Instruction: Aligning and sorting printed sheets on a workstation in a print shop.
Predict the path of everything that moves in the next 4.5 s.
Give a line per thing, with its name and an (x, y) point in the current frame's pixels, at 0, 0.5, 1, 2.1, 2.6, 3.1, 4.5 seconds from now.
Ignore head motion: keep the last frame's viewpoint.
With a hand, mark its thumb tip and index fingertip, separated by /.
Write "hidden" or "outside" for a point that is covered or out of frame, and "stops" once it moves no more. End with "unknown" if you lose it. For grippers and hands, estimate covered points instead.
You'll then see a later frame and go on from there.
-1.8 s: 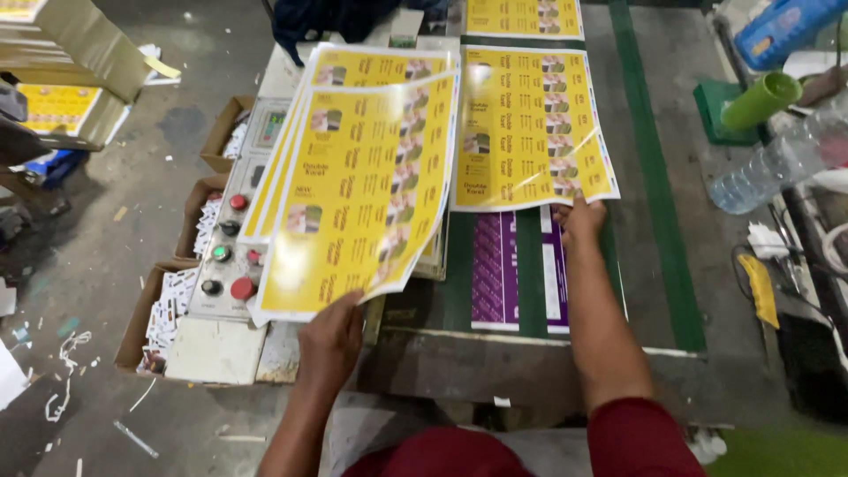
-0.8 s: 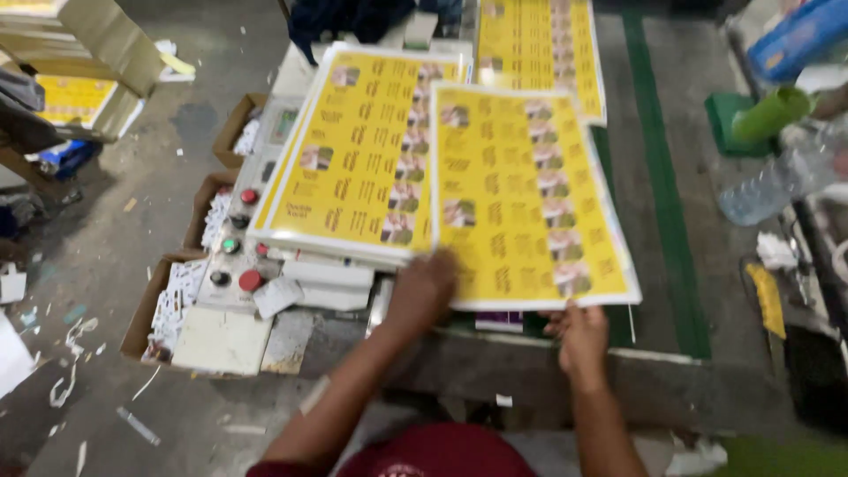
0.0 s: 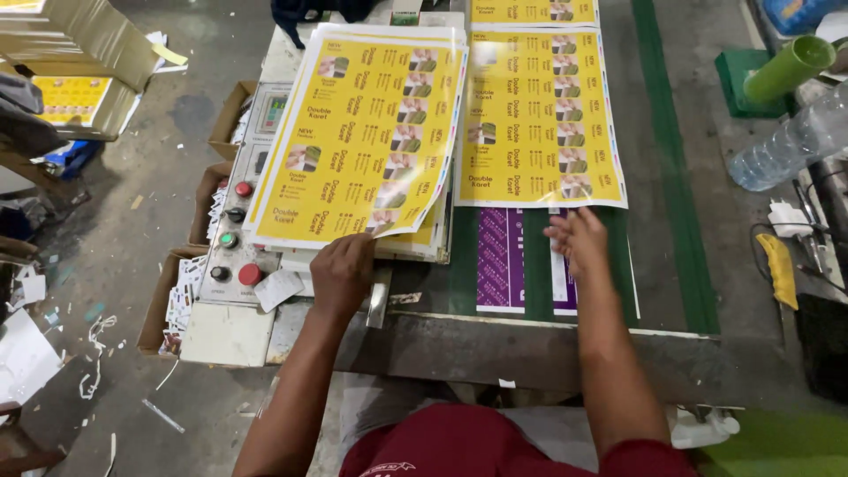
yellow printed sheet: (538, 117) (540, 84) (540, 84) hidden hidden hidden hidden
yellow printed sheet: (364, 133) (437, 198) (557, 227) (537, 162) (537, 162) (537, 162) hidden
yellow printed sheet: hidden (332, 172) (332, 172) (436, 311) (556, 284) (545, 251) (536, 148)
yellow printed sheet: hidden hidden hidden (333, 186) (333, 186) (357, 204) (538, 283)
left hand: (375, 241)/(375, 241) (491, 308)/(489, 299) (392, 266)/(386, 236) (501, 368)/(500, 344) (414, 263)/(394, 227) (403, 254)/(398, 257) (414, 267)/(384, 228)
right hand: (573, 216)/(577, 206) (519, 297)/(516, 291) (618, 329)/(617, 323) (520, 337)/(523, 322) (638, 358)/(639, 353) (608, 313)/(603, 314) (656, 385)/(654, 378)

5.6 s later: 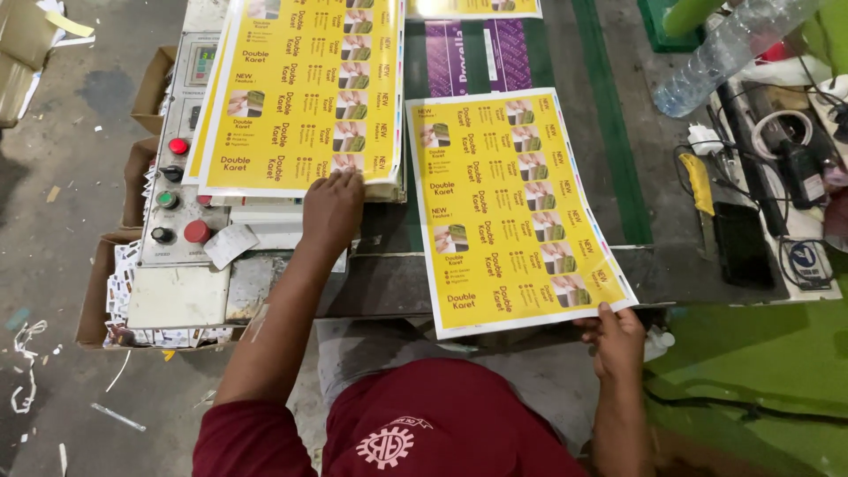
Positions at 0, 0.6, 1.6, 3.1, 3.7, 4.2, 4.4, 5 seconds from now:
yellow printed sheet: (513, 209) (496, 116) outside outside hidden hidden hidden hidden
yellow printed sheet: (305, 86) (308, 79) (341, 88) outside stops
yellow printed sheet: hidden hidden (233, 62) (338, 98) (509, 170) (498, 124) (494, 97) outside
yellow printed sheet: hidden hidden hidden (310, 80) (310, 80) (310, 80) (310, 80) (353, 111)
left hand: (360, 192)/(358, 178) (348, 187)/(343, 193) (416, 212)/(418, 197) (392, 191)/(389, 184) (393, 214)/(367, 179) (367, 201)/(347, 167) (362, 201)/(349, 173) (401, 213)/(400, 209)
right hand: (607, 306)/(604, 301) (570, 209)/(570, 205) (441, 219)/(430, 211) (467, 208)/(463, 196) (566, 280)/(566, 272) (542, 204)/(541, 203) (538, 165)/(535, 168) (451, 245)/(445, 229)

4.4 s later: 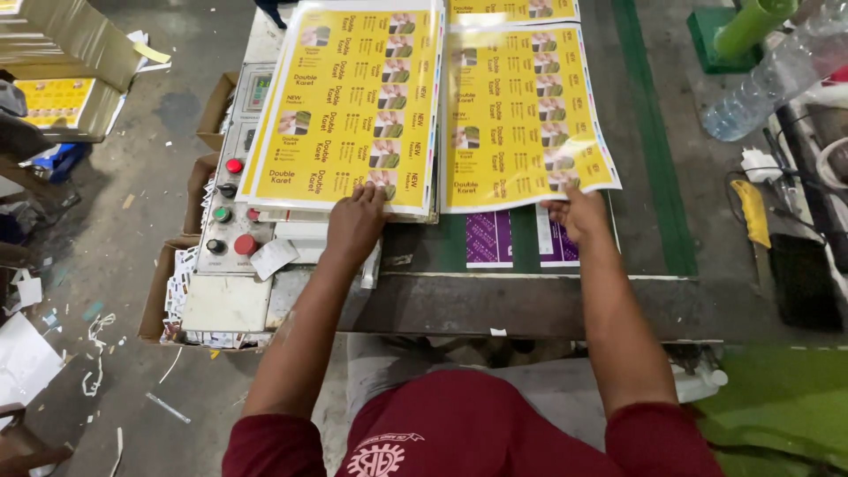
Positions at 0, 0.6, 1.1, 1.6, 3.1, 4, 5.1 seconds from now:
yellow printed sheet: (523, 117) outside outside outside hidden hidden hidden
yellow printed sheet: (350, 106) (383, 133) (396, 137) (495, 144) outside outside hidden
yellow printed sheet: hidden (269, 68) (269, 68) (269, 68) (438, 131) (526, 118) (510, 25)
yellow printed sheet: hidden hidden hidden hidden (327, 83) (352, 96) (497, 158)
left hand: (392, 216)/(380, 189) (427, 229)/(426, 226) (441, 259)/(443, 238) (381, 213)/(370, 173) (479, 260)/(480, 249) (385, 207)/(384, 198) (408, 202)/(402, 177)
right hand: (569, 183)/(567, 186) (476, 262)/(471, 245) (501, 265)/(499, 256) (578, 269)/(583, 260) (506, 261)/(504, 257) (571, 216)/(571, 211) (585, 278)/(584, 276)

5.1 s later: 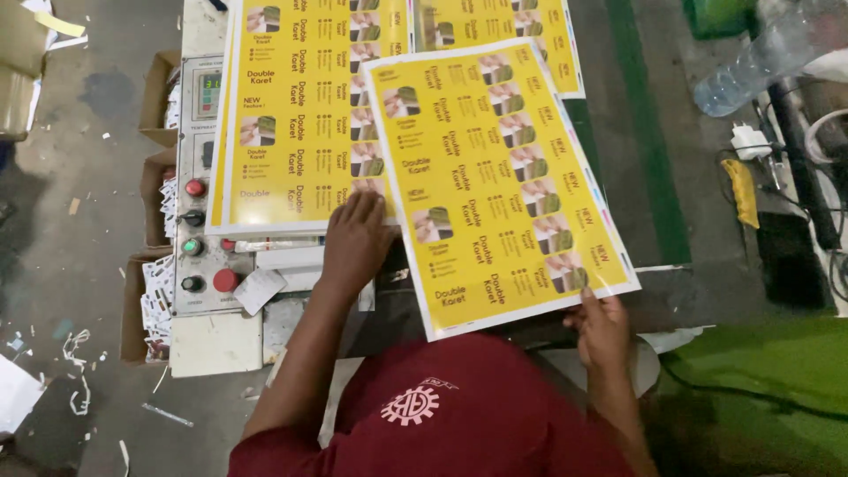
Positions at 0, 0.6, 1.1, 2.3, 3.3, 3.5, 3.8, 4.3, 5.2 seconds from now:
yellow printed sheet: (493, 186) (526, 173) (519, 107) (519, 107) hidden hidden hidden hidden hidden
yellow printed sheet: (311, 109) (325, 122) (367, 164) (543, 200) (517, 86) stops
yellow printed sheet: hidden hidden (248, 112) (248, 112) (390, 191) (418, 194) (487, 196) (542, 210) (512, 119)
yellow printed sheet: hidden hidden hidden hidden (262, 148) (262, 148) (262, 148) (262, 148) (317, 186)
left hand: (396, 232)/(386, 204) (370, 233)/(372, 218) (426, 265)/(427, 258) (385, 239)/(377, 215) (494, 290)/(487, 284) (504, 302)/(502, 284) (422, 233)/(416, 215) (379, 236)/(377, 211) (404, 246)/(401, 247)
right hand: (587, 290)/(585, 286) (591, 276)/(589, 271) (554, 258)/(555, 243) (623, 320)/(628, 305) (516, 292)/(508, 278) (535, 287)/(529, 288) (591, 292)/(588, 288) (630, 314)/(626, 311) (560, 276)/(563, 260)

